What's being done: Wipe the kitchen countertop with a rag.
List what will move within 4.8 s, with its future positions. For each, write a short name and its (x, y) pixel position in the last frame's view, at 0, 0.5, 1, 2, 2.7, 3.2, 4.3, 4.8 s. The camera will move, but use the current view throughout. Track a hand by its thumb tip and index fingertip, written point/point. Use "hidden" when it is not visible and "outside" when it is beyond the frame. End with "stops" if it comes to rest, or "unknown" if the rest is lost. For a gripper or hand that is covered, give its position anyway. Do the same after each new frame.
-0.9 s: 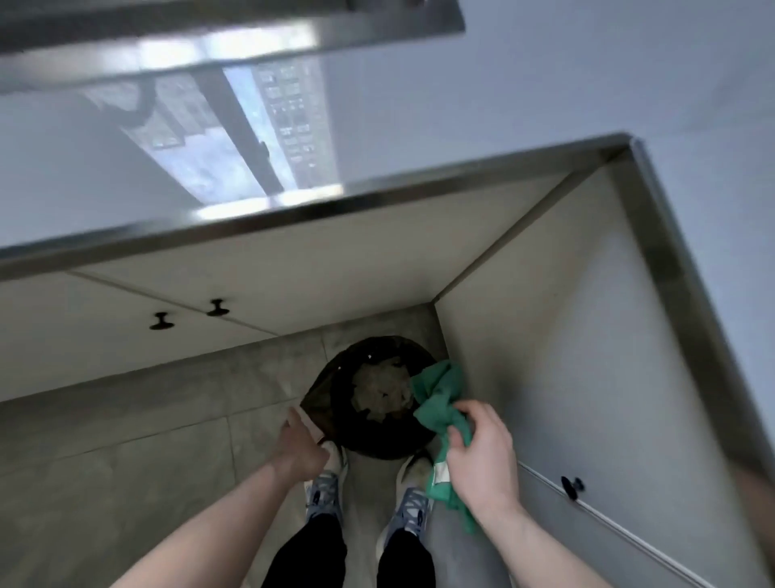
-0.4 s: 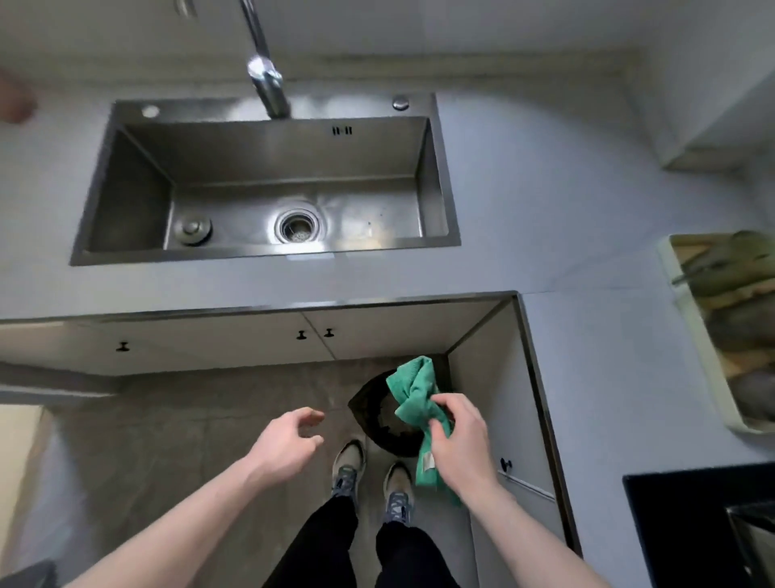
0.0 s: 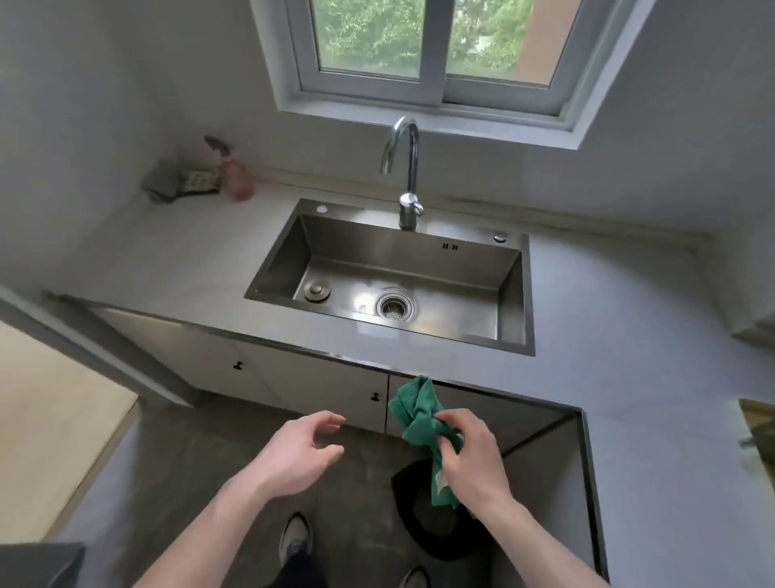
green rag: (423, 424) (294, 343) (258, 292) (276, 303) (237, 158) (255, 117) (321, 79) (332, 98)
left hand: (341, 447)/(347, 421) (165, 386)/(178, 361) (166, 313)/(182, 296) (253, 284)/(259, 279) (217, 126)/(225, 121) (221, 106)/(230, 90) (292, 69)/(289, 55) (307, 91)/(308, 78)
right hand: (439, 438)/(432, 421) (309, 353)/(300, 340) (276, 301)/(262, 288) (306, 299)/(307, 293) (264, 180)/(266, 176) (274, 112)/(279, 112) (351, 68)/(360, 60) (356, 89)/(364, 78)

